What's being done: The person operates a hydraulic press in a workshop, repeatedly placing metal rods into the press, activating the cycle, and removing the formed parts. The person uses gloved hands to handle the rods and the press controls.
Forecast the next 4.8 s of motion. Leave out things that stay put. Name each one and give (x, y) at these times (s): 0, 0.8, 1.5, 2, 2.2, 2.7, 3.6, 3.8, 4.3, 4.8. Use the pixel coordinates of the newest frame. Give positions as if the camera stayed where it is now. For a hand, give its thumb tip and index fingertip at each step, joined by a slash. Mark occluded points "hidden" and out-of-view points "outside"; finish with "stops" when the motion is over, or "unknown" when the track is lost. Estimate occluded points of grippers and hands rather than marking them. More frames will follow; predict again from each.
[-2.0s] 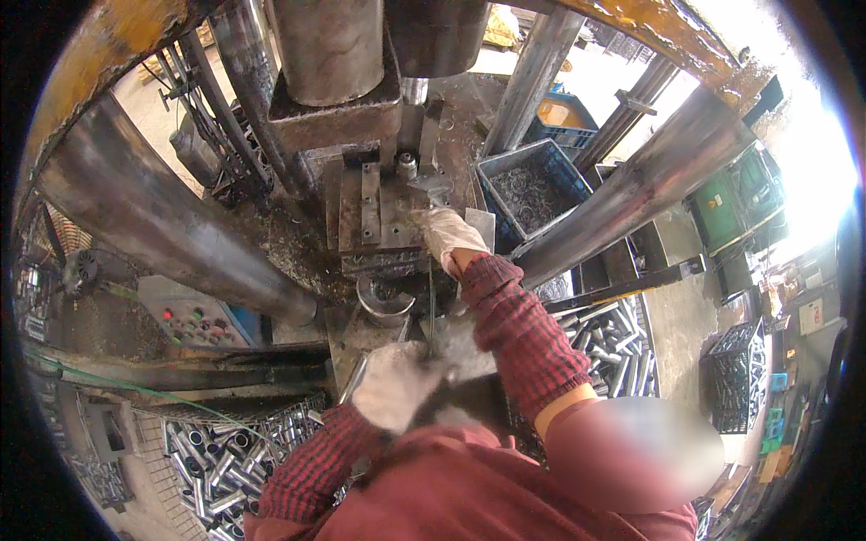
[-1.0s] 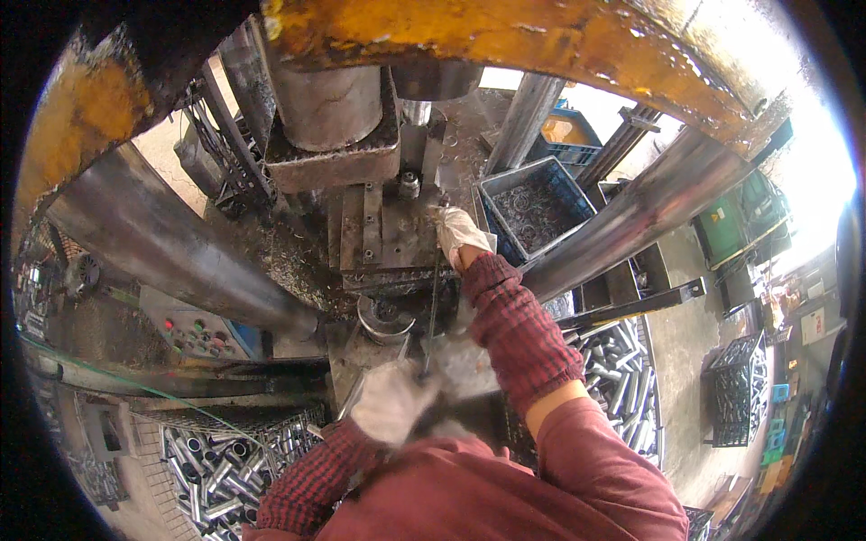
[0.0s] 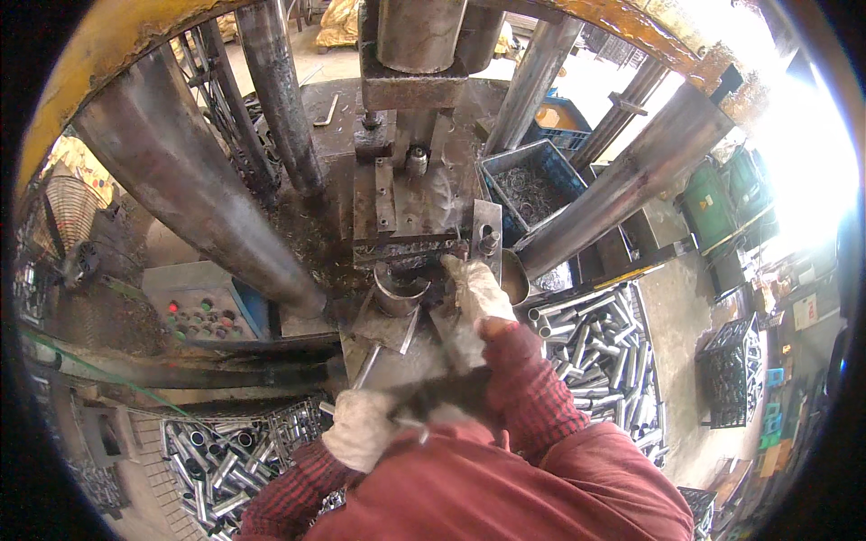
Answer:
air blow gun with long thin nozzle and green hose: (447, 365) (431, 359) (431, 341) (414, 334) (426, 331) (430, 364) (418, 327) (429, 331) (429, 329) (440, 346)
left hand: (416, 419)/(398, 414) (413, 414)/(400, 410) (423, 404)/(404, 403) (423, 398)/(398, 394) (423, 405)/(400, 399) (437, 419)/(417, 412) (401, 415)/(381, 409) (405, 416)/(384, 408) (416, 416)/(395, 411) (410, 423)/(387, 417)
right hand: (444, 271)/(443, 274) (434, 260)/(438, 270) (426, 232)/(422, 235) (396, 213)/(399, 222) (410, 213)/(408, 219) (434, 250)/(432, 263) (414, 206)/(399, 196) (423, 204)/(410, 194) (421, 182)/(421, 193) (440, 199)/(438, 204)

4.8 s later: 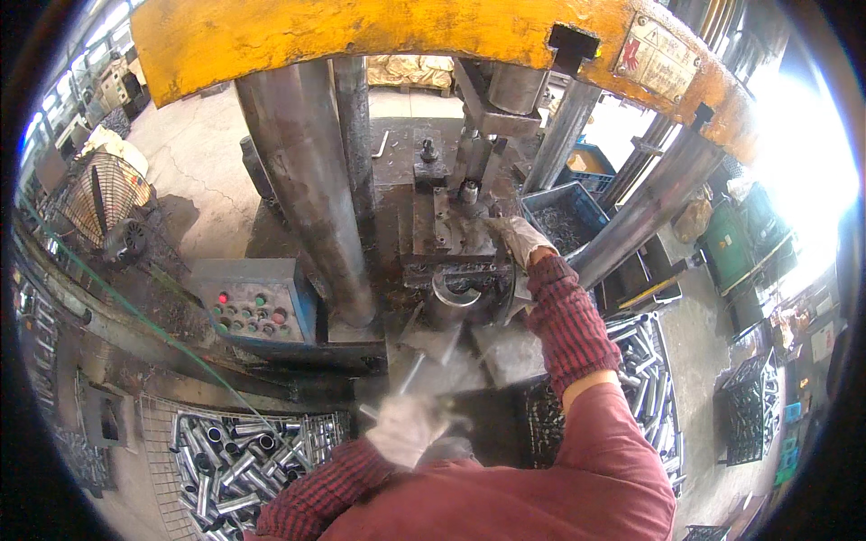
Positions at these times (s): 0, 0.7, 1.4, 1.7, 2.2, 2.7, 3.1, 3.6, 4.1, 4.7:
air blow gun with long thin nozzle and green hose: (484, 352) (478, 395) (464, 367) (478, 351) (472, 354) (480, 382) (473, 391) (481, 387) (435, 360) outside
left hand: (451, 422)/(430, 416) (422, 455)/(408, 448) (420, 442)/(402, 438) (430, 433)/(412, 427) (431, 425)/(414, 418) (421, 446)/(405, 439) (399, 448)/(395, 448) (407, 453)/(398, 440) (387, 436)/(372, 433) outside
right hand: (489, 225)/(486, 231) (460, 283)/(469, 292) (474, 262)/(467, 252) (479, 248)/(475, 245) (491, 238)/(494, 238) (473, 259)/(473, 256) (472, 277)/(484, 272) (493, 268)/(486, 263) (509, 236)/(493, 236) (297, 442)/(300, 441)

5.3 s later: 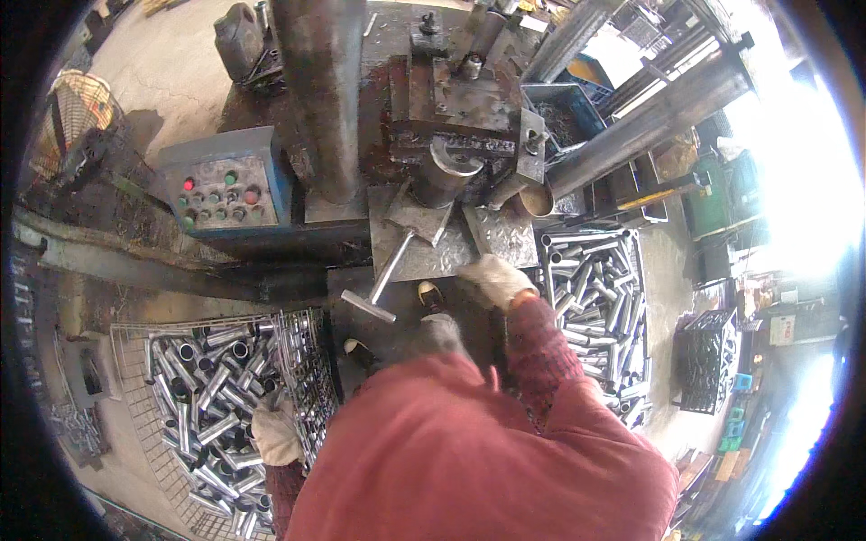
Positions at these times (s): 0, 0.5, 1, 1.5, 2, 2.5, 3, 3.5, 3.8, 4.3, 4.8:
air blow gun with long thin nozzle and green hose: (275, 403) (322, 358) (314, 365) (308, 356) (305, 352) (299, 354) (311, 337) (320, 340) (307, 348) (299, 375) (295, 374)
flat steel bar with holes: (478, 233) (469, 244) (466, 245) (470, 239) (471, 232) (483, 244) (503, 233) (503, 190) (500, 133) (510, 97) (507, 93)
left hand: (285, 398)/(279, 395) (339, 357)/(325, 358) (331, 362)/(317, 365) (326, 353)/(312, 354) (325, 349)/(313, 350) (316, 350)/(304, 351) (331, 335)/(319, 333) (338, 339)/(326, 339) (325, 347)/(314, 349) (313, 371)/(303, 377) (308, 364)/(306, 373)
right hand: (455, 292)/(457, 281) (477, 287)/(477, 269) (481, 270)/(473, 271) (484, 260)/(468, 267) (463, 274)/(460, 267) (484, 288)/(481, 288) (502, 284)/(499, 273) (505, 237)/(500, 233) (499, 150)/(486, 151) (490, 118)/(490, 114) (498, 121)/(503, 121)

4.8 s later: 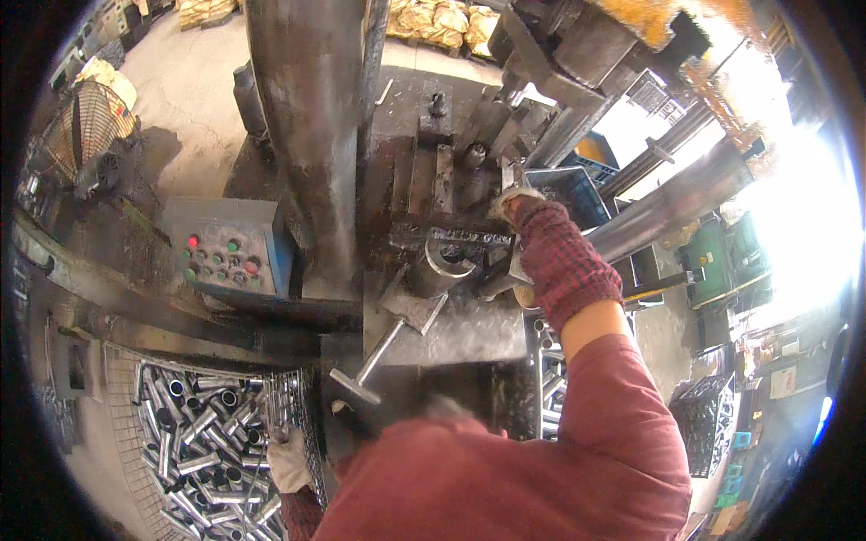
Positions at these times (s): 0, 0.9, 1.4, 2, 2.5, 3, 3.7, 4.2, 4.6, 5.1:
air blow gun with long thin nozzle and green hose: (280, 434) (285, 441) (287, 428) (333, 420) (305, 424) (272, 432) (299, 443) (295, 445) (293, 442) (299, 445)
flat steel bar with holes: (510, 179) (506, 182) (504, 183) (504, 180) (504, 183) (506, 190) stops
left hand: (293, 428)/(291, 435) (297, 434)/(295, 440) (302, 423)/(295, 429) (347, 409)/(340, 420) (320, 414)/(311, 419) (284, 424)/(281, 431) (311, 435)/(306, 440) stops
right hand: (499, 209)/(503, 209) (500, 210)/(510, 204) (517, 211)/(520, 208) (510, 212)/(512, 213) (519, 223)/(517, 219) (513, 210)/(525, 213) (520, 206)/(513, 193) (515, 198)/(514, 191) (517, 193)/(514, 188) (514, 201)/(516, 193)

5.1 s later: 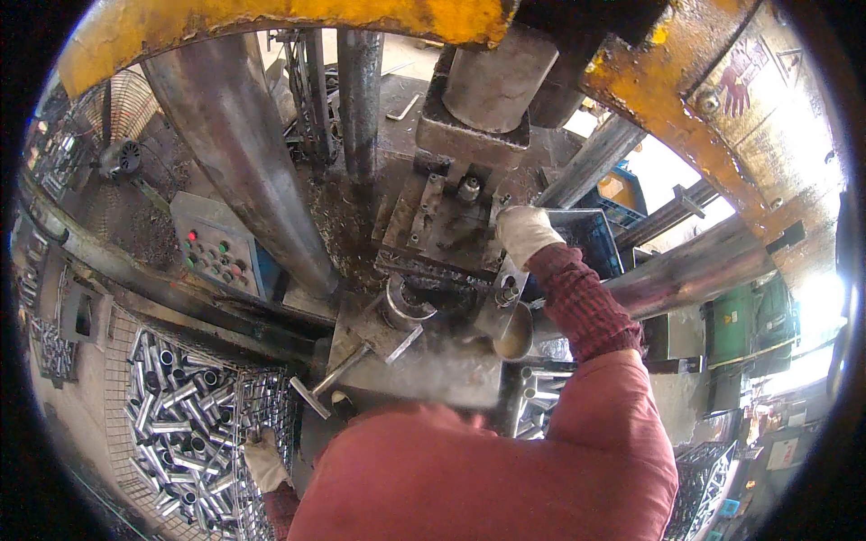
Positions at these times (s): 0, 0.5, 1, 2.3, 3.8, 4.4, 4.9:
air blow gun with long thin nozzle and green hose: (254, 436) (257, 439) (256, 439) (263, 459) (263, 456) stops
left hand: (267, 429)/(259, 435) (267, 433)/(264, 439) (266, 432)/(264, 437) (275, 452)/(270, 458) (269, 450)/(268, 456) (280, 449)/(268, 451) (279, 445)/(270, 444)
right hand: (507, 243)/(513, 234) (508, 234)/(510, 232) (508, 233)/(509, 228) (521, 209)/(516, 200) (507, 202)/(510, 195) (510, 202)/(511, 199) (510, 192)/(510, 189)

